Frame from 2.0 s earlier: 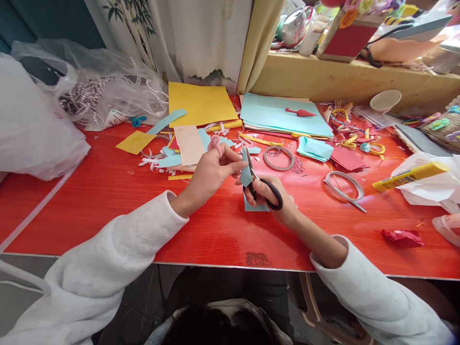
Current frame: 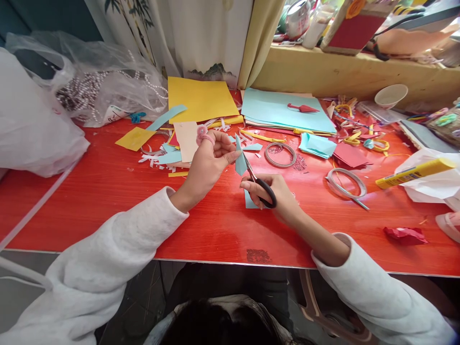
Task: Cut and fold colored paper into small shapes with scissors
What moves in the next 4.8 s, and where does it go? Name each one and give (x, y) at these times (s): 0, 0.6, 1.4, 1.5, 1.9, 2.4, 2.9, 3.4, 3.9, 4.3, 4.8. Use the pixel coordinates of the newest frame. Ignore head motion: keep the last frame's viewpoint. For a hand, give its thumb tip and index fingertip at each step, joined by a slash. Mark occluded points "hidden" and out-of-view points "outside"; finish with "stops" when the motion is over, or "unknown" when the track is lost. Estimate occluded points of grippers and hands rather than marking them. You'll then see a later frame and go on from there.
light blue folded paper cone: (241, 162) (244, 166) (244, 166) (244, 166) (245, 168) (245, 169) stops
left hand: (240, 154)/(228, 145) (243, 158)/(231, 149) (241, 159)/(231, 150) (241, 160)/(231, 150) (242, 162)/(233, 153) (242, 162)/(234, 154) (244, 164)/(235, 157) (246, 166)/(236, 158) (248, 169)/(238, 161) stops
right hand: (238, 182)/(248, 196) (237, 182)/(256, 198) (241, 180)/(249, 195) (241, 180)/(248, 195) (239, 181)/(250, 197) (238, 183)/(261, 202) (242, 177)/(246, 195) (241, 180)/(261, 201) stops

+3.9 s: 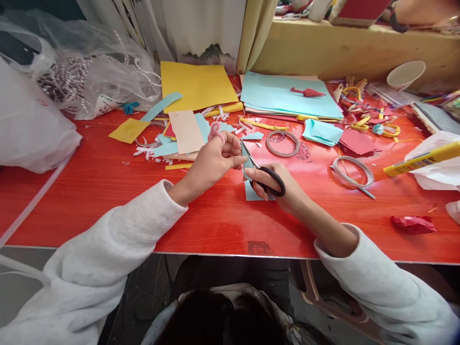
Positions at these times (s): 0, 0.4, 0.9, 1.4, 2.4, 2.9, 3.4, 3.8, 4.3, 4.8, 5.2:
black-handled scissors: (261, 170) (261, 170) (260, 171) (262, 167) (265, 163) (265, 162) (262, 168) (258, 171) (257, 173) (264, 162) (265, 155)
light blue folded paper cone: (247, 163) (247, 164) (247, 162) (232, 160) (238, 143) (237, 145) (227, 140) (224, 141) (224, 143) (222, 153) (229, 178)
left hand: (248, 159)/(237, 150) (248, 160)/(237, 152) (249, 161)/(238, 152) (238, 154)/(234, 140) (238, 141)/(238, 136) (238, 143)/(239, 134) (231, 134)/(232, 128) (231, 132)/(232, 127) (227, 133)/(230, 127) (225, 139)/(224, 136) (233, 156)/(234, 158)
right hand: (243, 166)/(262, 193) (242, 166)/(262, 194) (240, 170)/(264, 193) (245, 163)/(255, 184) (253, 157)/(258, 183) (252, 157)/(248, 174) (247, 164)/(254, 186) (239, 172)/(262, 194) (235, 176)/(266, 193) (246, 163)/(262, 181) (267, 161)/(267, 140)

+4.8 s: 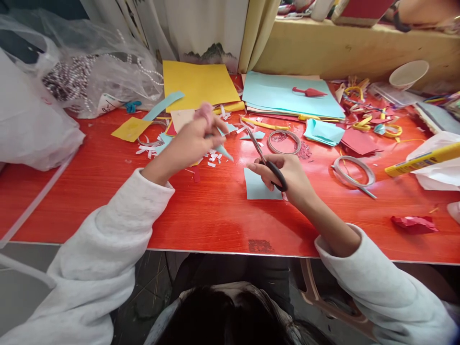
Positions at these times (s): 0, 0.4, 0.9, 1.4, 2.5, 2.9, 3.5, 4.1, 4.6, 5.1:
black-handled scissors: (265, 161) (267, 153) (258, 159) (255, 161) (253, 161) (263, 154) stops
light blue folded paper cone: (224, 151) (229, 175) stops
left hand: (227, 138)/(226, 135) (234, 154)/(235, 157) (245, 159)/(238, 160) (240, 156)/(237, 163) (241, 158)/(237, 164) unknown
right hand: (248, 162)/(263, 179) (268, 160)/(269, 139) (263, 167)/(263, 139) (263, 169)/(259, 142) (263, 170)/(256, 146) (268, 165)/(269, 140) (267, 167)/(266, 141) (264, 168)/(264, 145) stops

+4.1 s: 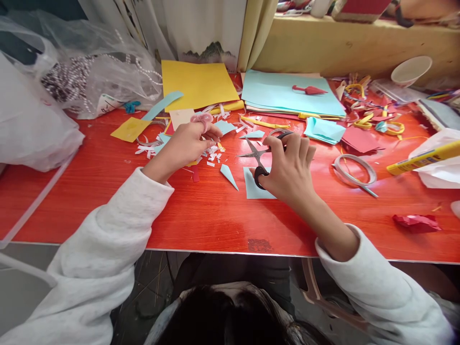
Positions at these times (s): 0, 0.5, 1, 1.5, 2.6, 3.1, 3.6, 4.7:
left hand: (220, 140)/(221, 140) (213, 133)/(220, 138) (214, 136)/(220, 132) (223, 133)/(217, 142) (221, 137)/(214, 146) (215, 137)/(223, 138) (225, 134)/(211, 148) (213, 142)/(215, 152)

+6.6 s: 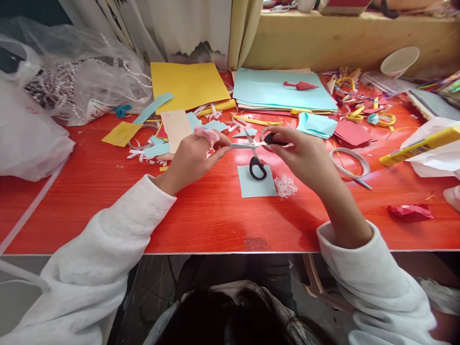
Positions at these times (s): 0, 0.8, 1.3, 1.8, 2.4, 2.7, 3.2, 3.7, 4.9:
black-handled scissors: (257, 150) (252, 172) (252, 172) (248, 163) (253, 158) (294, 134) (336, 190) (354, 193) (354, 193)
light blue folded paper cone: (238, 146) (246, 152) (250, 157) (227, 158) (228, 187) stops
light blue paper square: (257, 181) (257, 181) (257, 181) (257, 181) (257, 181) (257, 181) (257, 181) (259, 182) (254, 132)
left hand: (229, 149)/(226, 151) (241, 152)/(238, 152) (252, 158)/(240, 167) (229, 151)/(220, 164) (229, 147)/(223, 157) (224, 148)/(218, 159) (233, 159)/(231, 160) (252, 179)/(243, 171) (246, 121)/(241, 106)
right hand: (272, 146)/(266, 133) (253, 150)/(254, 154) (250, 152)/(254, 164) (249, 176)/(251, 164) (258, 172)/(253, 161) (300, 159)/(293, 149) (344, 201)/(348, 187) (310, 104)/(302, 94) (265, 118)/(259, 134)

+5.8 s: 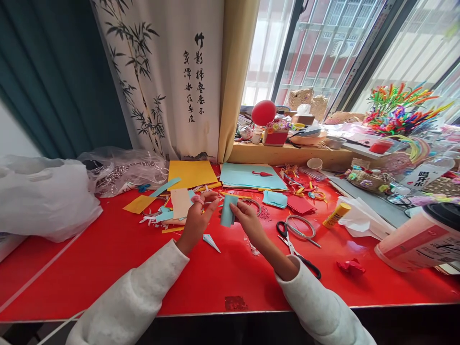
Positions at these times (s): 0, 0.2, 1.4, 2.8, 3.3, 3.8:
light blue paper square: (229, 211) (225, 214) (227, 227) (227, 213) (227, 216) (226, 219)
left hand: (219, 200)/(220, 196) (220, 200)/(221, 201) (228, 209)/(224, 217) (232, 213)/(226, 217) (227, 207)/(226, 210) (227, 206)/(224, 212)

